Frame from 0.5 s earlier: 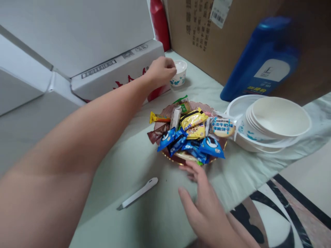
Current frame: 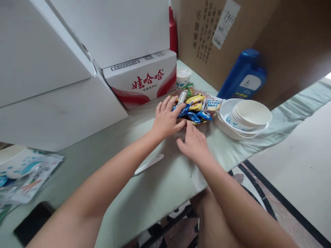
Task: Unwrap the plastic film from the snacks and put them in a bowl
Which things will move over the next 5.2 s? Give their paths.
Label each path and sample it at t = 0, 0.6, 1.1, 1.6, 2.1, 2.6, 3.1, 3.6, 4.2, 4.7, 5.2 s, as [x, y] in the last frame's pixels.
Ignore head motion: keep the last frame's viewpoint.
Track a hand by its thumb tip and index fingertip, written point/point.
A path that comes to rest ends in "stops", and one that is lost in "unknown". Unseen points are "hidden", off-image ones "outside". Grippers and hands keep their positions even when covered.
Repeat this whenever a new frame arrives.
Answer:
pink plate of wrapped snacks: [193, 108] [195, 90] [196, 82] [194, 75] [191, 70] [191, 70] hidden hidden hidden hidden hidden
white paper bowl with teal print: [18, 162] [18, 162] [18, 162] [18, 162] [18, 162] [18, 162] [18, 162] [18, 162] [54, 165] [59, 184] hidden
left hand: [184, 121]/[184, 108] [195, 102]/[195, 99] [198, 92]/[197, 89] [198, 83]/[196, 82] [193, 79]/[191, 78] [194, 91]/[194, 83] [112, 175]/[110, 162] [17, 222]/[26, 213] outside outside outside
right hand: [180, 138]/[185, 122] [189, 116]/[195, 100] [187, 114]/[194, 98] [198, 110]/[202, 100] [196, 109]/[198, 104] [193, 110]/[195, 106] [183, 121]/[185, 120] [77, 171]/[76, 165] [35, 191]/[41, 187] [25, 206]/[29, 203] outside

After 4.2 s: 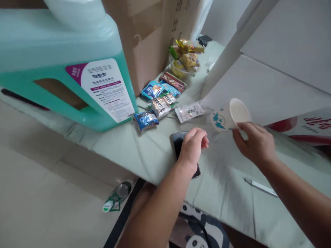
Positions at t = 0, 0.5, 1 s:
white paper bowl with teal print: [231, 116] [242, 136] hidden
left hand: [206, 134]/[207, 139] [205, 135]/[206, 140] [192, 129]/[193, 133]
right hand: [229, 126]/[226, 124] [239, 136]/[234, 133] [182, 81]/[183, 76]

